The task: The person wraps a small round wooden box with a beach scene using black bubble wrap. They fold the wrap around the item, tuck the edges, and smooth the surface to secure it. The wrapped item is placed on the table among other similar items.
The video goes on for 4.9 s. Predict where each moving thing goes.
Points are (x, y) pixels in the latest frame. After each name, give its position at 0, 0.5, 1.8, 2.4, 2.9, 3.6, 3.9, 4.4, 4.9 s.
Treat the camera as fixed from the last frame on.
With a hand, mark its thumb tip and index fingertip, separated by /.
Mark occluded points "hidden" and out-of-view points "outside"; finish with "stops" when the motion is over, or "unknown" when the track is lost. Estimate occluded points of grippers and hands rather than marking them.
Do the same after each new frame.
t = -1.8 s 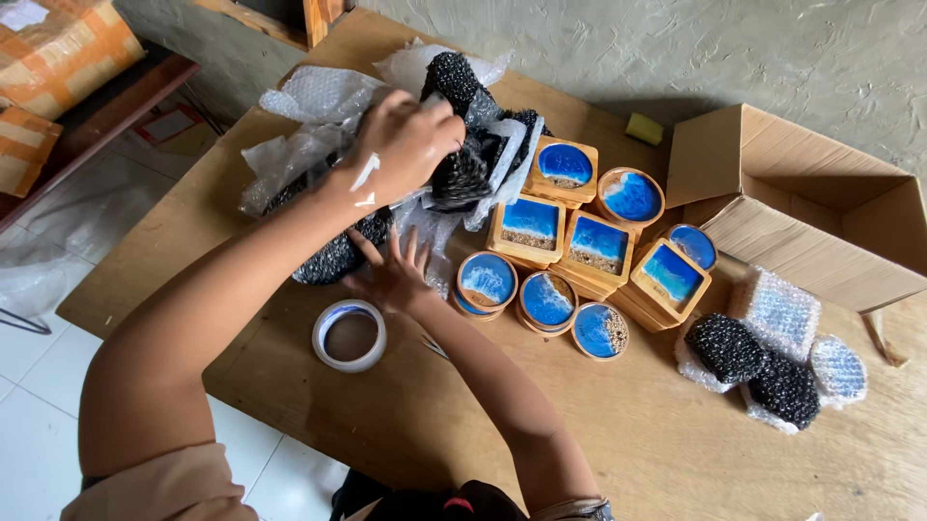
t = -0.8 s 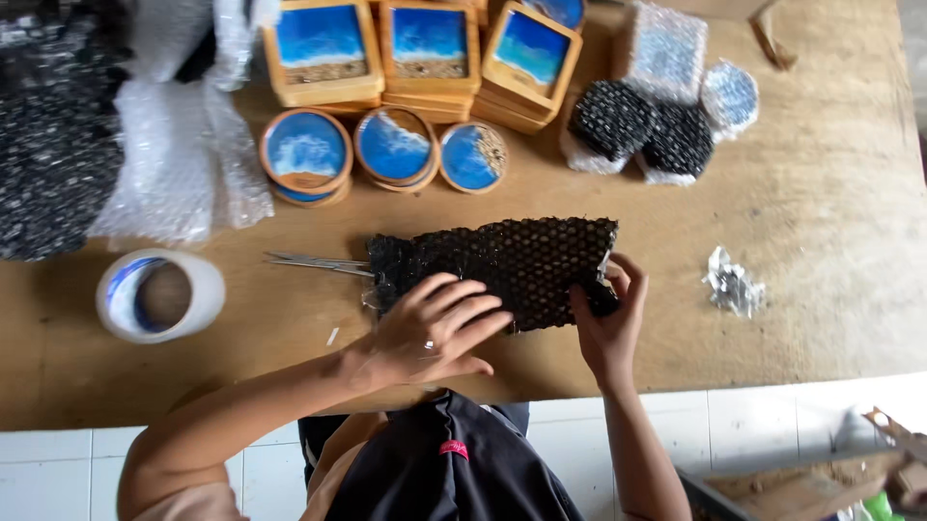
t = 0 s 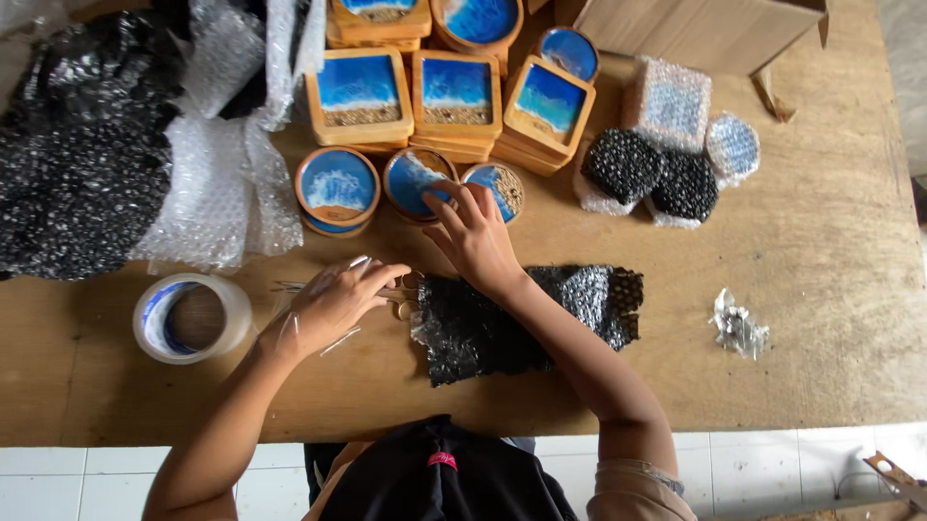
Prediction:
small black bubble wrap sheet: (521, 321) (521, 321) (521, 321) (524, 308) (517, 309) (506, 313) (500, 321) (506, 321) (526, 321)
round wooden beach-scene box: (419, 182) (420, 192) (547, 315) (542, 318) (542, 318) hidden hidden hidden hidden
gold-handled scissors: (355, 291) (343, 280) (332, 276) stops
left hand: (385, 304)/(406, 271) (371, 288)/(387, 255) (522, 334)/(540, 292) (521, 345)/(546, 330) (511, 341)/(544, 331) (531, 324)/(545, 317) (518, 326)/(518, 326) (521, 320)/(516, 325) (507, 332)/(548, 314)
right hand: (427, 225)/(427, 198) (429, 224)/(439, 220) (579, 319)/(582, 290) (624, 308)/(662, 302) (612, 320)/(620, 322) (533, 337)/(542, 330) (565, 336)/(558, 328) (546, 323)/(585, 313) (562, 316)/(606, 302)

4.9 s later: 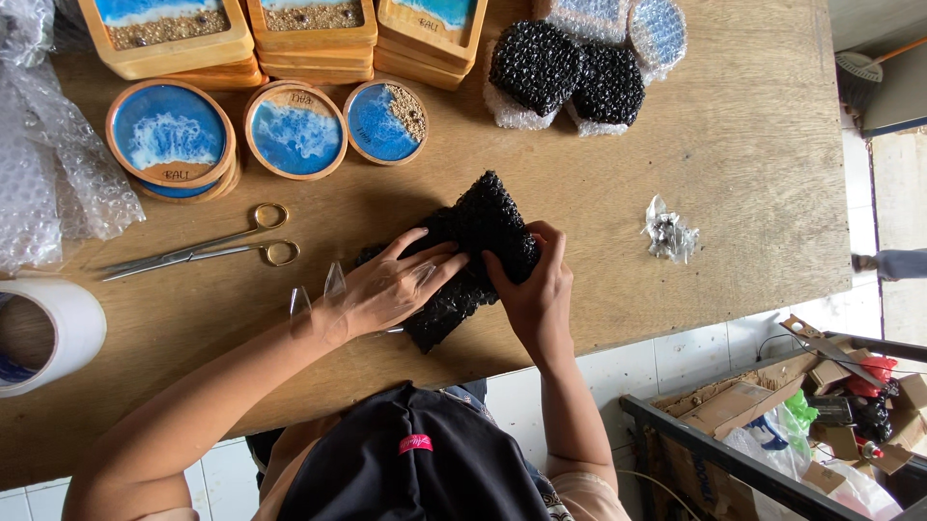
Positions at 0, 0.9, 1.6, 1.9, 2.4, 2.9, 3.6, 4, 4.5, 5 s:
small black bubble wrap sheet: (452, 263) (442, 275) (423, 278) (430, 278) (425, 285) (399, 245) (386, 223) (387, 220) (386, 221) (376, 222)
left hand: (431, 279)/(471, 253) (414, 295)/(420, 290) (396, 292)/(392, 300) (400, 301)/(393, 303) (392, 339)/(388, 310) (381, 310)/(366, 284) (373, 262)/(364, 276) (373, 260)/(366, 271) (375, 262)/(365, 273) (384, 267)/(371, 273)
right hand: (487, 253)/(532, 230) (461, 275)/(486, 266) (448, 307)/(431, 300) (456, 333)/(434, 309) (443, 288)/(466, 269) (418, 240)/(432, 214) (392, 286)/(396, 285) (404, 280)/(404, 282) (393, 284)/(391, 281) (388, 270)/(388, 272)

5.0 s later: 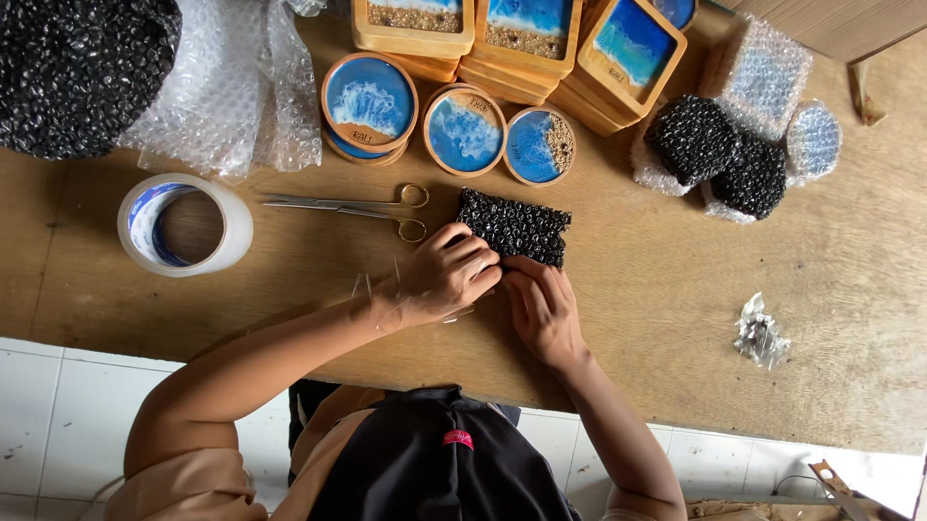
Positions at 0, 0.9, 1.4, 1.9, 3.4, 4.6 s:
left hand: (504, 274)/(487, 275) (498, 283)/(500, 267) (492, 269)/(500, 263) (481, 262)/(487, 263) (495, 273)/(498, 259) (491, 283)/(496, 262)
right hand: (510, 279)/(508, 280) (516, 271)/(520, 265) (504, 257)/(501, 240) (477, 258)/(484, 246) (498, 281)/(504, 284) (512, 282)/(509, 277)

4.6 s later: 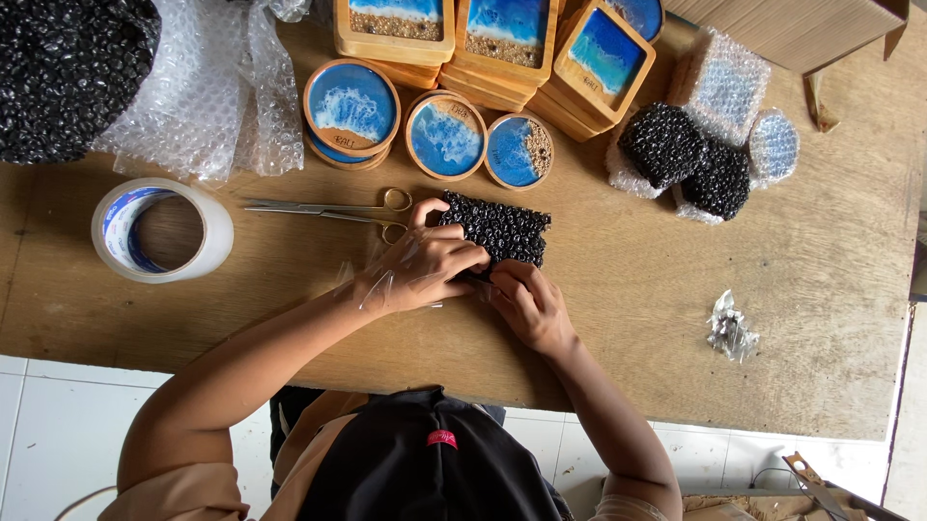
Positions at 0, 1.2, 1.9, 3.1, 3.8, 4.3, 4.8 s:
small black bubble wrap sheet: (495, 234) (497, 233) (496, 235) (513, 249) (505, 235) (509, 246) (512, 251)
left hand: (474, 285)/(479, 264) (474, 275)/(475, 266) (479, 273)/(475, 271) (491, 276)/(515, 239) (476, 245)/(457, 213) (484, 255)/(476, 233) (486, 262)/(493, 237)
right hand: (495, 283)/(492, 278) (496, 276)/(500, 272) (496, 261)/(509, 247) (527, 244)/(542, 220) (508, 278)/(575, 240) (532, 261)/(547, 250) (532, 267)/(537, 251)

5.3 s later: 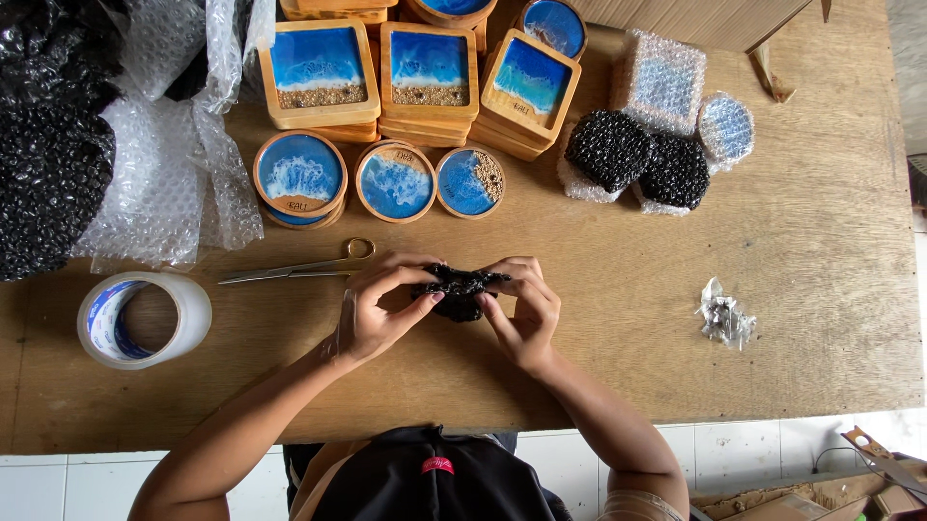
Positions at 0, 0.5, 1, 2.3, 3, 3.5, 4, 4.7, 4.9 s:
small black bubble wrap sheet: (459, 291) (463, 290) (462, 290) (464, 298) (462, 310) (455, 304) (453, 323) (451, 308) (453, 305)
left hand: (442, 292)/(440, 281) (442, 293)/(442, 281) (443, 294)/(444, 280) (439, 298)/(447, 296) (441, 303)/(440, 288) (444, 284)/(432, 258) (447, 285)/(432, 252) (439, 305)/(436, 289) (437, 302)/(436, 285)
right hand: (477, 293)/(486, 289) (477, 296)/(530, 279) (471, 298)/(491, 283) (484, 300)/(489, 309) (480, 304)/(496, 301) (475, 273)/(471, 264) (473, 272)/(468, 262) (469, 313)/(484, 294) (471, 309)/(479, 292)

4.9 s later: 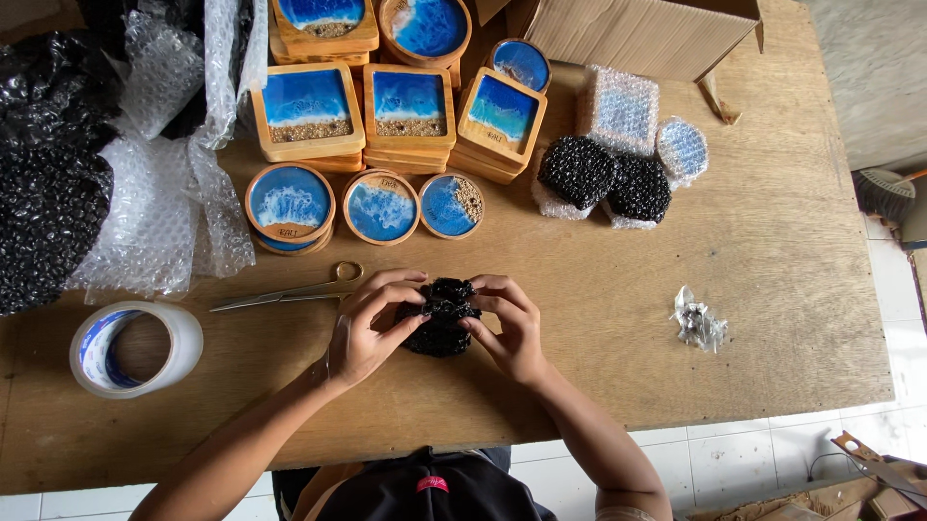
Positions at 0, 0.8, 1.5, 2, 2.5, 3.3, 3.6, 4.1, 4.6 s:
left hand: (426, 314)/(425, 298) (432, 313)/(417, 277) (436, 327)/(438, 307) (432, 313)/(436, 304) (436, 322)/(433, 313) (426, 318)/(399, 302) (427, 323)/(408, 300) (426, 321)/(412, 298) (430, 329)/(425, 306)
right hand: (459, 320)/(465, 304) (457, 307)/(486, 286) (461, 321)/(462, 315) (455, 336)/(459, 319) (459, 306)/(456, 310) (450, 319)/(466, 299) (453, 317)/(484, 287) (447, 313)/(460, 291) (450, 314)/(452, 300)

